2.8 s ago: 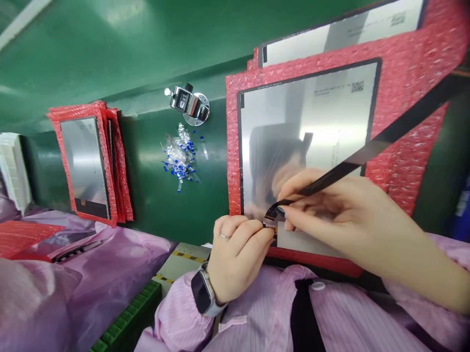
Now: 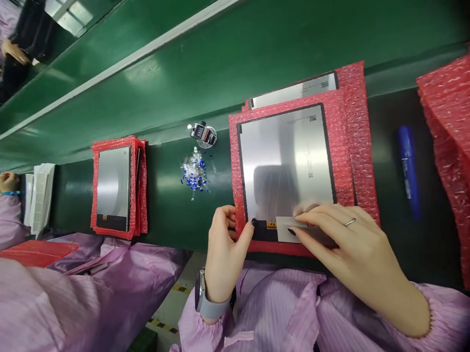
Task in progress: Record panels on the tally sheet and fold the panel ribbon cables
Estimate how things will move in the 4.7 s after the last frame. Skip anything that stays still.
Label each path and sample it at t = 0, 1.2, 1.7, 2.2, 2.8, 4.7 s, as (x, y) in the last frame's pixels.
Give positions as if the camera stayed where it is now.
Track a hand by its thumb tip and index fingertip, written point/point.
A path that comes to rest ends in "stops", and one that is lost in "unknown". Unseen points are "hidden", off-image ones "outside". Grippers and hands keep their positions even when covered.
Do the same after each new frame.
silver-backed display panel: (286, 174) (295, 185) (305, 152) (304, 161) (310, 182) (310, 187)
red bubble wrap sheet: (237, 181) (236, 201) (234, 219) (231, 238) (236, 240) (239, 215)
left hand: (250, 220)/(240, 212) (303, 283)/(306, 258) unknown
right hand: (301, 227)/(299, 223) (312, 259)/(302, 261) (342, 289)/(323, 297) (342, 293)/(320, 298) (356, 300)/(325, 305) (335, 278)/(319, 291)

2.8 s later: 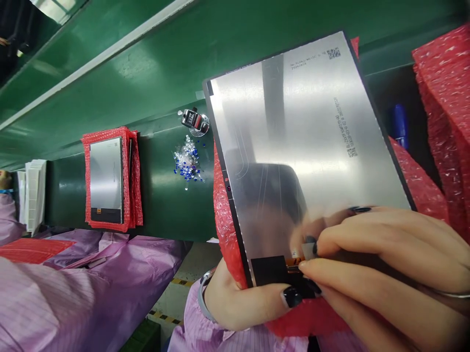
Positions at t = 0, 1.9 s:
red bubble wrap sheet: (225, 220) (228, 198)
left hand: (302, 318)/(293, 253) (296, 265)/(289, 230)
right hand: (344, 273)/(313, 278) (324, 253)/(308, 267)

